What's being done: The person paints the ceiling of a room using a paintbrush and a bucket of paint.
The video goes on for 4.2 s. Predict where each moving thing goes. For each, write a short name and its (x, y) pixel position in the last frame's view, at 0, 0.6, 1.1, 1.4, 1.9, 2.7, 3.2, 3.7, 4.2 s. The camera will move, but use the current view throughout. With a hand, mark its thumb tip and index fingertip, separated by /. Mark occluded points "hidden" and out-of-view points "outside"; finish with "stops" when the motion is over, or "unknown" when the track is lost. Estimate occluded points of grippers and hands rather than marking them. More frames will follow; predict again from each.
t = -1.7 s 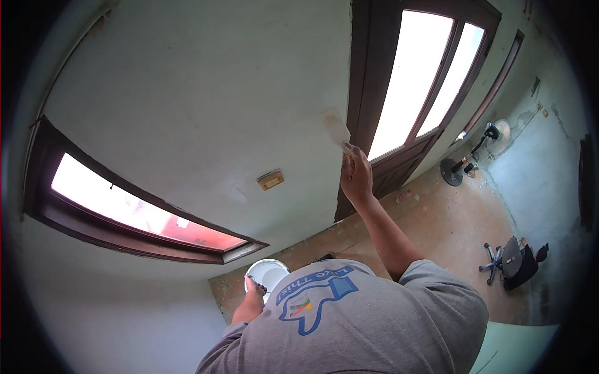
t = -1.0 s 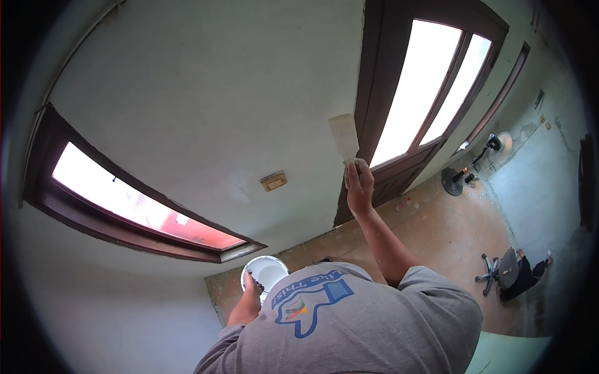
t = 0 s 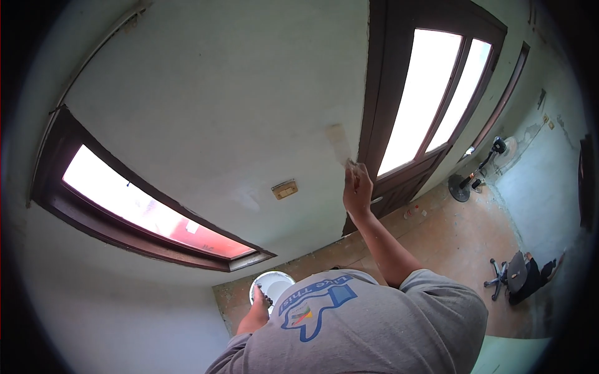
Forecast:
paintbrush with orange handle: (343, 151) (329, 163) (329, 164) (328, 144) (333, 139) (362, 133) (366, 130) (362, 146) (363, 150)
right hand: (350, 171)/(350, 166) (337, 182)/(335, 177) (337, 183)/(332, 185) (342, 172)/(327, 169) (342, 163)/(331, 166) (367, 148)/(359, 161) (372, 142)/(368, 157) (367, 154)/(366, 174) (365, 157)/(366, 180)

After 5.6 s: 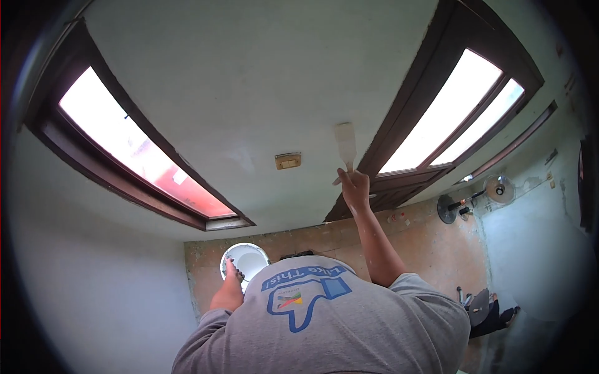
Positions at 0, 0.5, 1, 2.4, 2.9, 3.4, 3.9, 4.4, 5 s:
paintbrush with orange handle: (348, 154) (339, 160) (342, 138) (345, 102) (349, 112) (322, 126) (326, 146) (319, 129) (321, 145)
right hand: (340, 172)/(340, 179) (351, 178)/(357, 171) (344, 139)/(349, 121) (341, 103)/(352, 95) (345, 112)/(362, 106) (322, 129)/(330, 120) (327, 146)/(349, 139) (318, 141)/(327, 155) (322, 150)/(331, 151)

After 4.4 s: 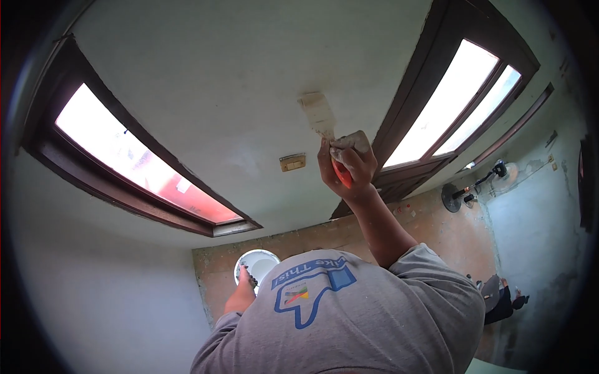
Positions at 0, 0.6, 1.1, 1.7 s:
paintbrush with orange handle: (326, 131) (328, 146) (332, 145) (326, 135)
right hand: (326, 144)/(337, 156) (329, 151)/(339, 152) (328, 156)/(329, 152) (327, 144)/(326, 144)

